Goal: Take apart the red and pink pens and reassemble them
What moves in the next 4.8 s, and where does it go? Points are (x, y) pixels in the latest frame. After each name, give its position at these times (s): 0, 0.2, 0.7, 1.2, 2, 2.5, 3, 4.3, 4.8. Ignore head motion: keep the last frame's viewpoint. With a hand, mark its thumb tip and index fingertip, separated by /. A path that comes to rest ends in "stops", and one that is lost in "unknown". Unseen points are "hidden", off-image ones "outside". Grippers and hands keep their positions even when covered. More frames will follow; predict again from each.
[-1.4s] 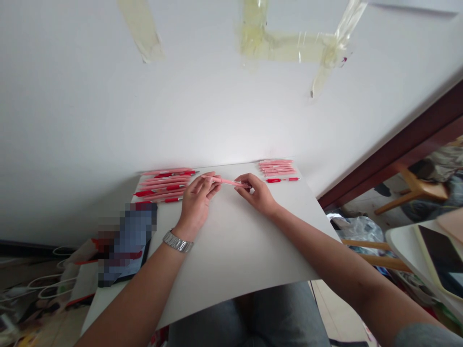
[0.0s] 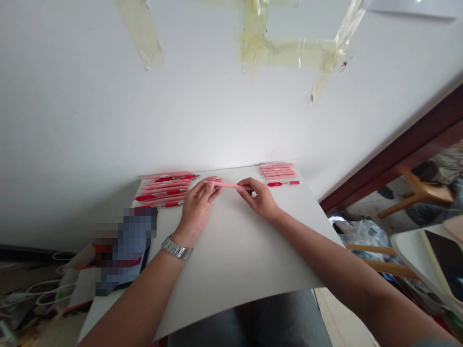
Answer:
pink pen: (226, 185) (225, 185) (225, 184) (227, 183) (238, 184) (239, 195) (240, 201) stops
left hand: (214, 183)/(216, 179) (213, 183)/(216, 179) (213, 183)/(215, 179) (215, 184)/(217, 178) (225, 191)/(221, 189) (234, 199)/(230, 205) (242, 207)/(241, 199) (241, 207)/(230, 206) (241, 206)/(229, 206)
right hand: (238, 190)/(239, 189) (238, 190)/(239, 189) (239, 189)/(239, 188) (240, 187)/(239, 186) (249, 178)/(248, 177) (247, 180)/(254, 173) (239, 189)/(242, 177) stops

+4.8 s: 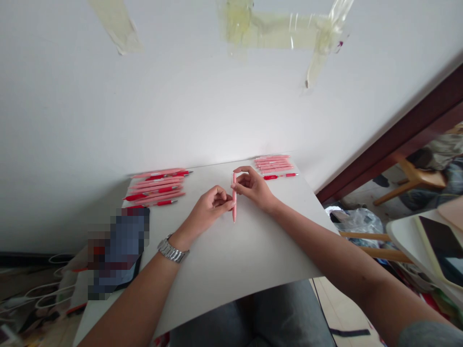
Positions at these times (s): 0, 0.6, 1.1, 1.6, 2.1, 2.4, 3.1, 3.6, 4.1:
pink pen: (234, 197) (234, 196) (233, 192) (236, 188) (233, 187) (232, 186) (233, 185) (254, 167) (270, 157)
left hand: (236, 202)/(224, 203) (235, 202)/(223, 202) (232, 199)/(222, 198) (230, 197)/(223, 195) (218, 188)/(217, 183) (218, 186)/(216, 184) (225, 190)/(220, 188) (222, 187)/(218, 188) (220, 187)/(218, 188)
right hand: (231, 188)/(235, 175) (231, 188)/(234, 171) (232, 184)/(232, 175) (235, 183)/(236, 183) (231, 190)/(232, 190) (231, 190)/(231, 190) (232, 188)/(229, 187) (255, 167)/(250, 168) (268, 161)/(262, 159)

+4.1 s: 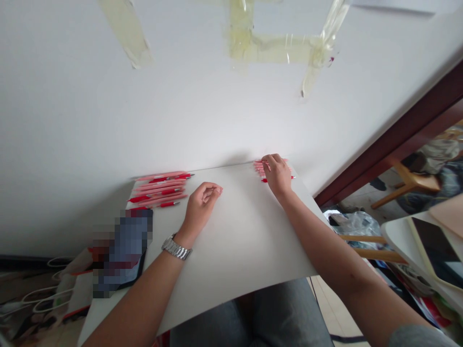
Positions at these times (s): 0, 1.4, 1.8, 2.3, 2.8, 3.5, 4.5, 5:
left hand: (221, 189)/(219, 191) (220, 187)/(220, 191) (219, 186)/(220, 190) (220, 185)/(221, 191) (221, 186)/(221, 191) (219, 185)/(218, 187) (164, 179)/(168, 178) (170, 176)/(167, 180)
right hand: (267, 165)/(261, 163) (237, 184)/(242, 186) (235, 184)/(239, 187) stops

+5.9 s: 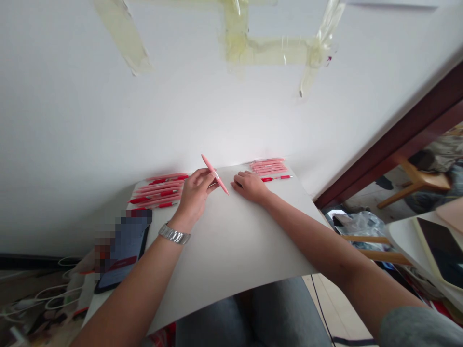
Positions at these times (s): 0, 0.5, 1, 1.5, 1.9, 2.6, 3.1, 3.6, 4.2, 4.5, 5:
pink pen: (215, 174) (213, 179) (212, 179) (213, 179) (214, 183) (219, 183) stops
left hand: (217, 173)/(215, 173) (217, 179)/(214, 179) (217, 180)/(215, 180) (214, 179)/(215, 179) (204, 176)/(207, 175) (215, 181)/(217, 175) stops
right hand: (232, 183)/(236, 186) (233, 184)/(238, 187) (228, 184)/(229, 186) (226, 190)/(225, 189) (227, 192)/(226, 191) (226, 187)/(226, 193) (227, 186)/(224, 191) (227, 188)/(229, 192) (228, 186)/(229, 189) stops

